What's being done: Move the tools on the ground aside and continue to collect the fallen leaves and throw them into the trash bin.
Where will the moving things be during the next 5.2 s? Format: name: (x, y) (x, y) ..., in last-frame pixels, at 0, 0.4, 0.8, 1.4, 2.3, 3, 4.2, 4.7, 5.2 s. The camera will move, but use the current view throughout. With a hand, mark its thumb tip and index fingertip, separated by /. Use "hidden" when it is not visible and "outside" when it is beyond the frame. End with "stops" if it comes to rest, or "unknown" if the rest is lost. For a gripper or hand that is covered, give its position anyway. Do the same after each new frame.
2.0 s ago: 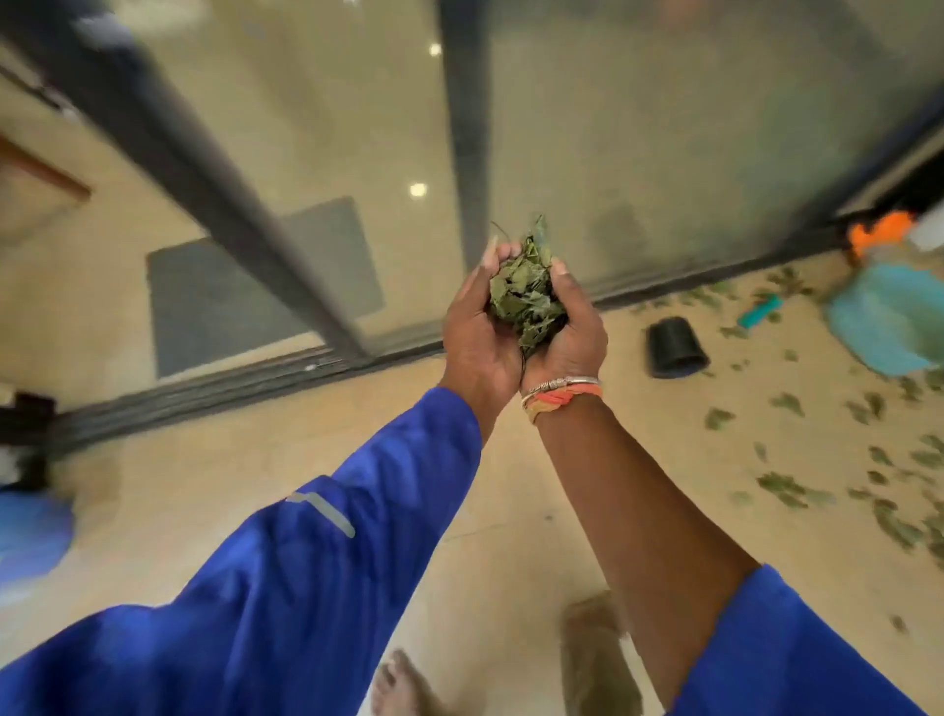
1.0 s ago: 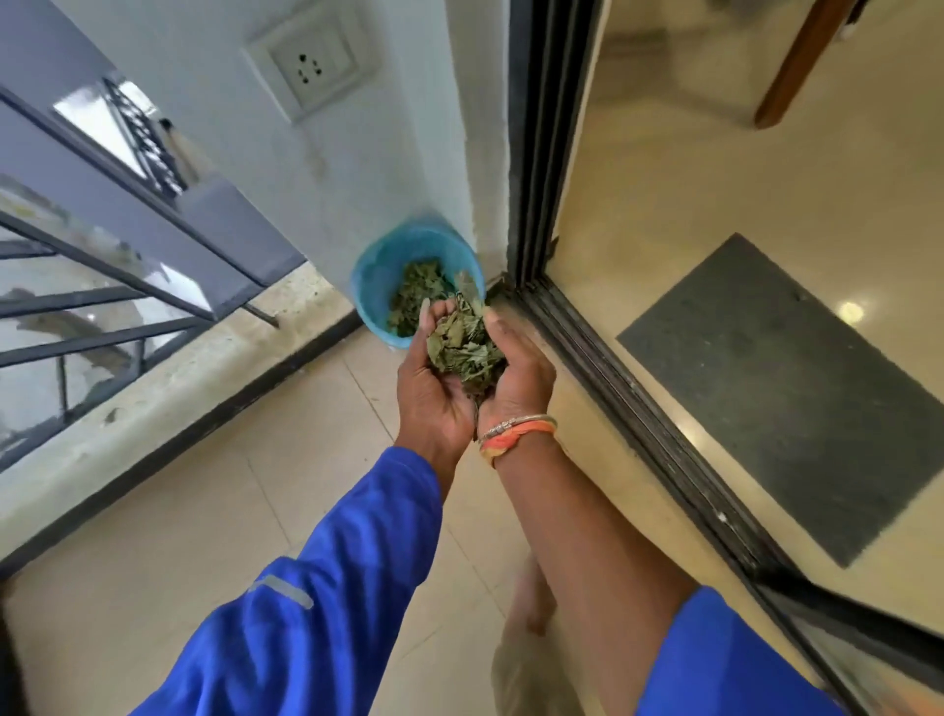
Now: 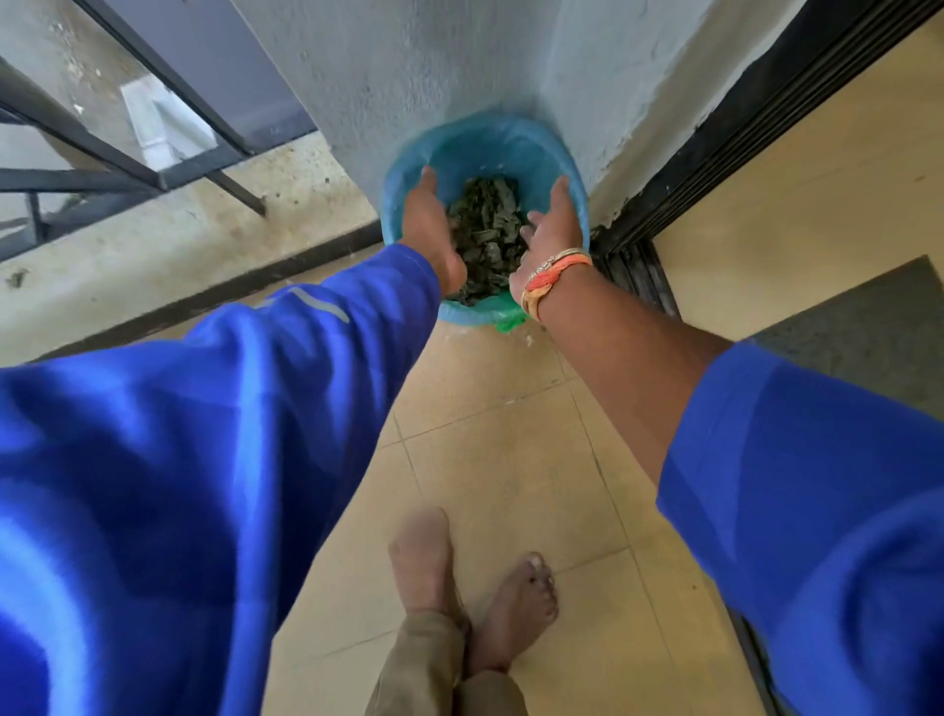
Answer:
left hand: (447, 511)/(426, 491) (414, 510)/(397, 491) (402, 492)/(389, 477) (767, 352)/(730, 357) outside outside outside unknown
right hand: (546, 179)/(515, 213) (489, 155)/(466, 182) (469, 184)/(469, 195) outside/(789, 373) outside outside outside unknown

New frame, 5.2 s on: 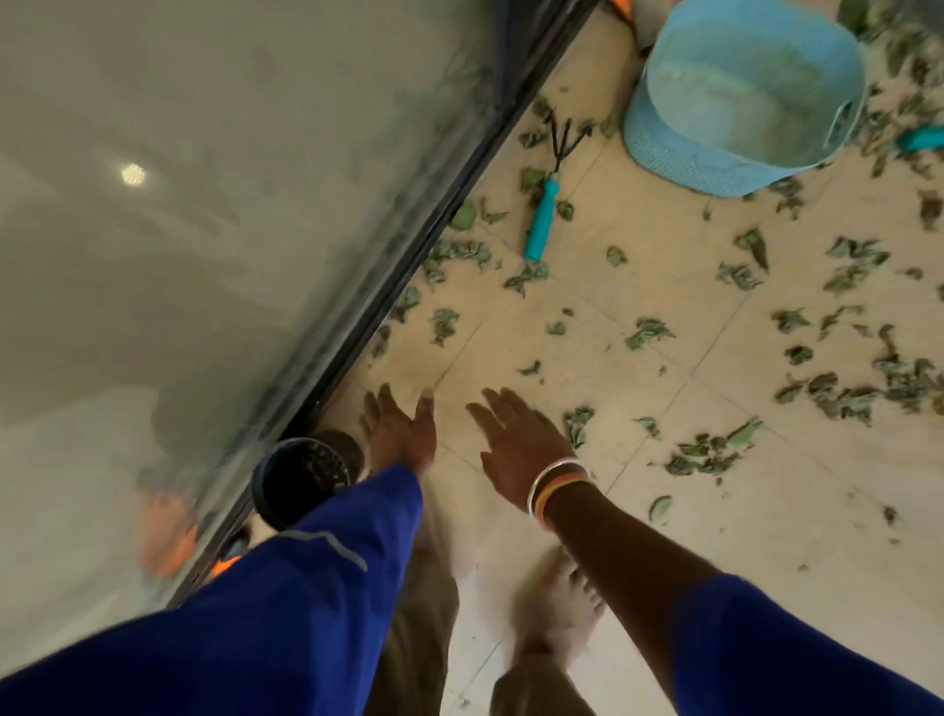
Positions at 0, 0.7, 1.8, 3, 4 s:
teal-handled three-prong hand rake: (550, 189) (554, 184) (586, 192) (574, 258) (447, 276)
left hand: (428, 386)/(386, 381) (505, 310)/(474, 273) (549, 217)/(517, 156) (493, 296)/(473, 253) (449, 300)/(441, 294)
right hand: (491, 441)/(479, 387) (528, 229)/(555, 216) (583, 247)/(600, 229) (572, 317)/(585, 301) (440, 427)/(447, 371)

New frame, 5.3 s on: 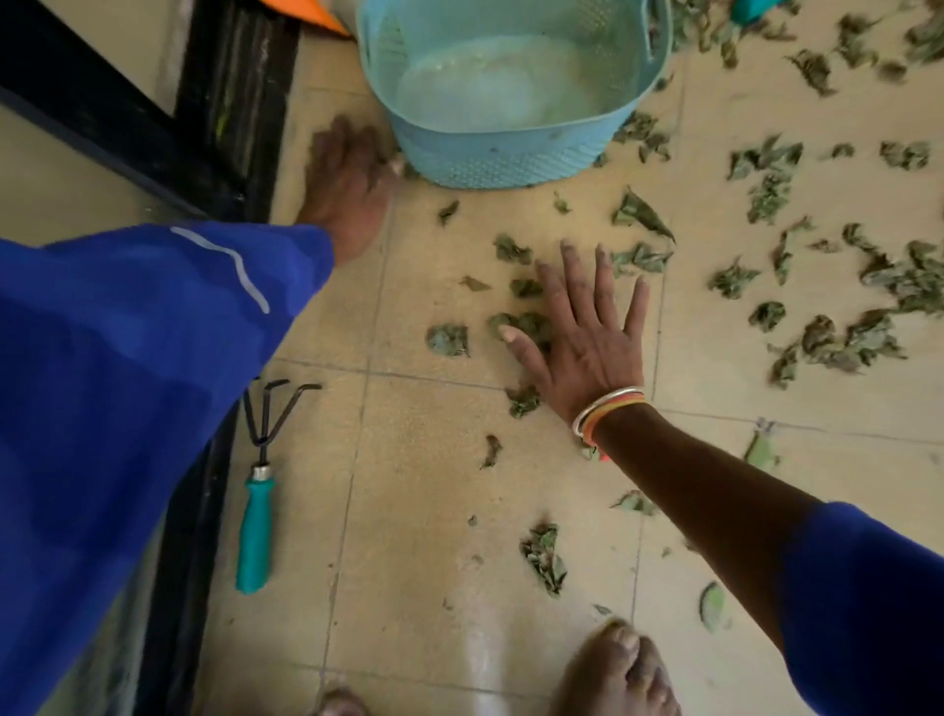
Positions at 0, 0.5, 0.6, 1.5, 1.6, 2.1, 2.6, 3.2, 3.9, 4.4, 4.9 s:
bunch of dried green leaves: (524, 328) (558, 349) (547, 337) (570, 342) (575, 342) (580, 337) outside hidden hidden hidden hidden
left hand: (396, 167)/(365, 130) (520, 350)/(518, 297) (522, 336)/(512, 280) (567, 327)/(557, 293) (562, 317)/(568, 298) (565, 289)/(588, 291) unknown
right hand: (516, 327)/(553, 264) (539, 394)/(596, 332) (531, 382)/(570, 322) (595, 335)/(589, 304) (594, 327)/(581, 303) (597, 307)/(582, 296) outside unknown

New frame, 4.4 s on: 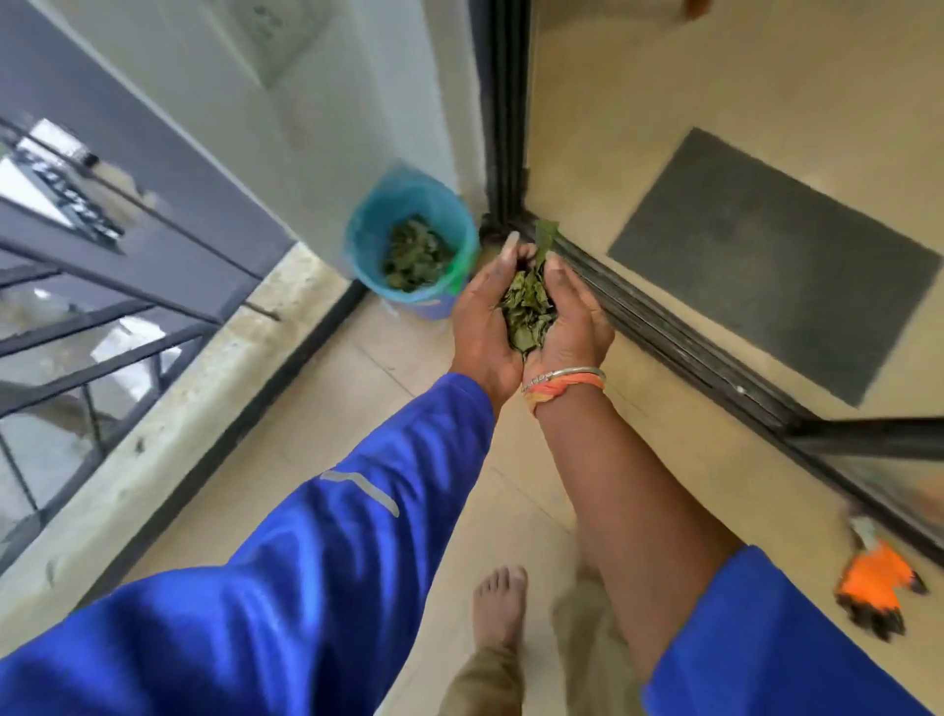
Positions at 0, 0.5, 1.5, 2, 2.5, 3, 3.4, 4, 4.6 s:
bunch of dried green leaves: (528, 303) (405, 245) (389, 234) hidden hidden hidden hidden hidden hidden
left hand: (526, 253)/(530, 256) (386, 225)/(393, 223) (353, 185)/(381, 203) (546, 301)/(538, 298) outside outside outside outside outside
right hand: (534, 271)/(531, 262) (410, 214)/(407, 221) (391, 171)/(397, 190) (541, 311)/(559, 308) outside outside outside outside outside

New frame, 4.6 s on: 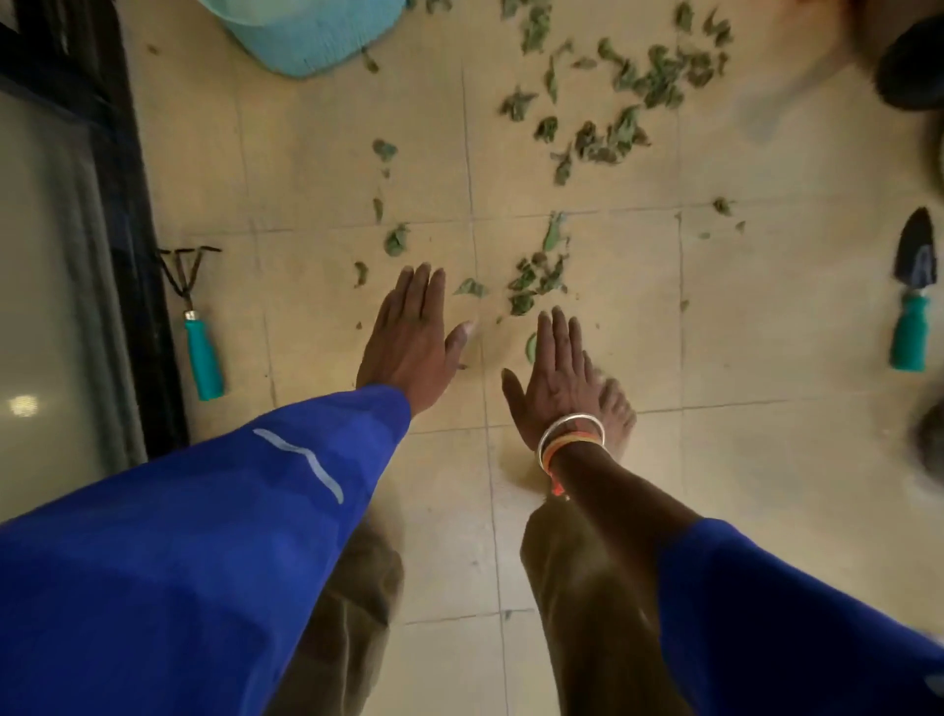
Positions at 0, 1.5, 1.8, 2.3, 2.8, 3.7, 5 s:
bunch of dried green leaves: (622, 111) (622, 111) (622, 111) (622, 111) (622, 111) (593, 133) (573, 139)
left hand: (462, 320)/(431, 267) (348, 238)/(327, 204) (347, 247)/(325, 215) (296, 209)/(270, 180) (374, 190)/(352, 159) (543, 116)/(516, 66) (589, 102)/(598, 89)
right hand: (507, 369)/(551, 313) (429, 380)/(406, 326) (409, 336)/(391, 277) (350, 346)/(335, 279) (422, 339)/(406, 273) (670, 49)/(715, 33) (575, 125)/(602, 92)

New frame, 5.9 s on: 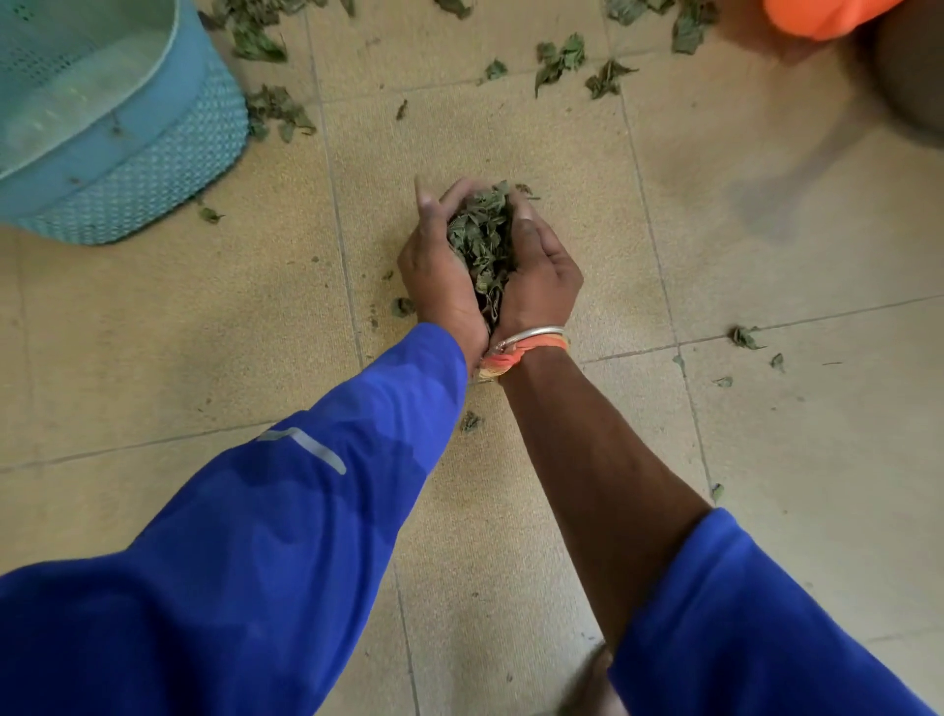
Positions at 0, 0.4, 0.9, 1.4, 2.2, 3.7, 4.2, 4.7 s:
bunch of dried green leaves: (482, 247) (492, 229) hidden hidden hidden hidden hidden hidden
left hand: (433, 194)/(484, 194) (465, 162)/(490, 172) unknown
right hand: (505, 220)/(500, 209) (514, 193)/(511, 181) unknown

